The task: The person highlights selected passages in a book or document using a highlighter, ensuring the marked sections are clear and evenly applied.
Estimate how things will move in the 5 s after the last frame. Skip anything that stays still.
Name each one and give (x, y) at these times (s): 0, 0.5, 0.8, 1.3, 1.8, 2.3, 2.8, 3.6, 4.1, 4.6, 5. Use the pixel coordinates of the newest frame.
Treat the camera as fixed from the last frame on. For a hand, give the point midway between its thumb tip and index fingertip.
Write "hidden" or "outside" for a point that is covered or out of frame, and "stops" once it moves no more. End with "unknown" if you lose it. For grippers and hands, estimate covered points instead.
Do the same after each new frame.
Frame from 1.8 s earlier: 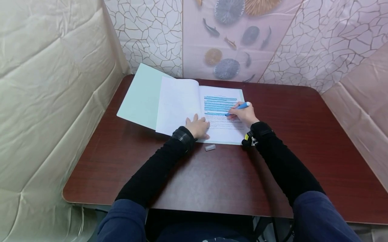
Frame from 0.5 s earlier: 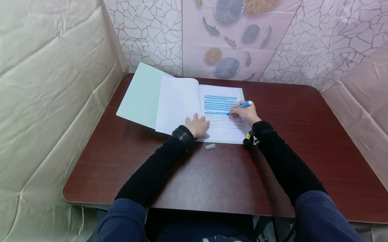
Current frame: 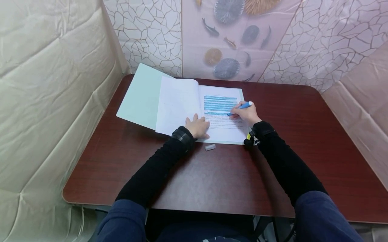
blue highlighter: (241, 108) (243, 107) (243, 108) (244, 108) (245, 108) (246, 107) (247, 107) (247, 108) stops
right hand: (236, 111) (237, 111) (237, 111) (238, 111) (239, 111) (240, 111) (240, 111) (241, 111) stops

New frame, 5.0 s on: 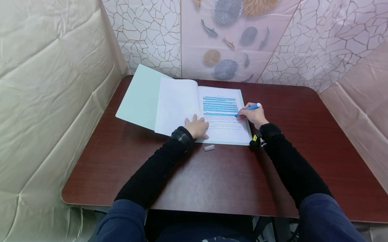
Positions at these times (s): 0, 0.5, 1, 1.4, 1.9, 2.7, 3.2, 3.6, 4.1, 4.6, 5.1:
blue highlighter: (249, 109) (250, 109) (252, 109) (252, 109) (254, 109) (254, 110) (255, 109) (255, 110) (258, 109) (263, 108) (266, 108)
right hand: (243, 112) (244, 112) (245, 112) (246, 112) (247, 112) (248, 112) (248, 112) (248, 112) (251, 108) (257, 106) (260, 104)

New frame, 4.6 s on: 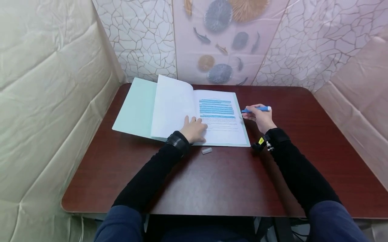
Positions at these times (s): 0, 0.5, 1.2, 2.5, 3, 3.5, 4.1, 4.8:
blue highlighter: (257, 110) (260, 109) (257, 108) (243, 108) (240, 109) (238, 111) stops
translucent highlighter cap: (207, 151) (209, 151) (215, 141) (213, 120) (216, 118) (217, 118) (219, 117) (219, 116)
left hand: (210, 135) (212, 153) (215, 142) (215, 123) (217, 121) (218, 120) (221, 119) (225, 119)
right hand: (251, 107) (254, 106) (252, 104) (240, 105) (237, 106) (234, 109) (232, 109) (231, 110)

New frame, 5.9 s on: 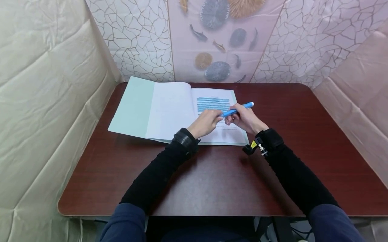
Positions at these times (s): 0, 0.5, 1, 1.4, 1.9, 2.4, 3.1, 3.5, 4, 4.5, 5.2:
blue highlighter: (238, 110) (238, 108) (236, 104) (244, 102) (254, 106) (257, 111) (259, 113) stops
translucent highlighter cap: (221, 116) (222, 116) (224, 115) (235, 115) (254, 120) (259, 124) (263, 125) stops
left hand: (226, 119) (227, 119) (227, 120) (224, 123) (219, 126) (217, 126) (215, 127) (213, 125) (206, 114) (196, 110) (195, 108)
right hand: (237, 111) (235, 110) (233, 107) (243, 102) (254, 106) (258, 110) (260, 113) (262, 113) (252, 101) (211, 116) (187, 132)

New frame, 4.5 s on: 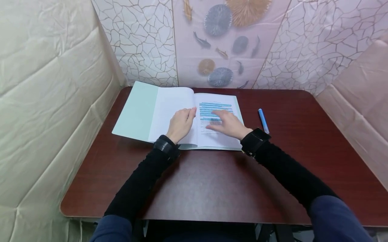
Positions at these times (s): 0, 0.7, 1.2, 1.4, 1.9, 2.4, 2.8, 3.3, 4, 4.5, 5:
white document pages: (172, 114) (170, 113) (170, 113) (170, 112) (171, 105) (183, 96) (192, 93) (213, 109) (217, 116) (219, 121) (219, 121)
left hand: (199, 115) (197, 112) (197, 112) (196, 113) (200, 107) (189, 96) (182, 96) (182, 101) (181, 103) (180, 103) (170, 103)
right hand: (213, 120) (189, 135) (186, 135) (185, 133) (190, 130) (198, 124) (205, 125) (214, 132) (217, 141) (225, 152) (239, 116)

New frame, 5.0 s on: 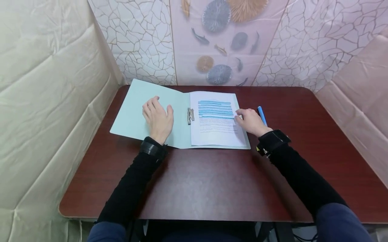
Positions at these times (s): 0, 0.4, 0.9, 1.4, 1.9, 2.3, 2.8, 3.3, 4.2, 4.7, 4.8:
mint green folder: (149, 114) (149, 114) (156, 114) (162, 110) (176, 104) (182, 99) (191, 96) (206, 90) (216, 105) (217, 110) (217, 110)
left hand: (168, 101) (152, 101) (134, 100) (136, 92) (151, 84) (172, 83) (195, 95) (213, 109) (230, 129) (232, 133) (232, 134)
right hand: (239, 114) (244, 113) (243, 116) (245, 114) (245, 114) (245, 113) (244, 113) (246, 116) (245, 116) (250, 115) (252, 114)

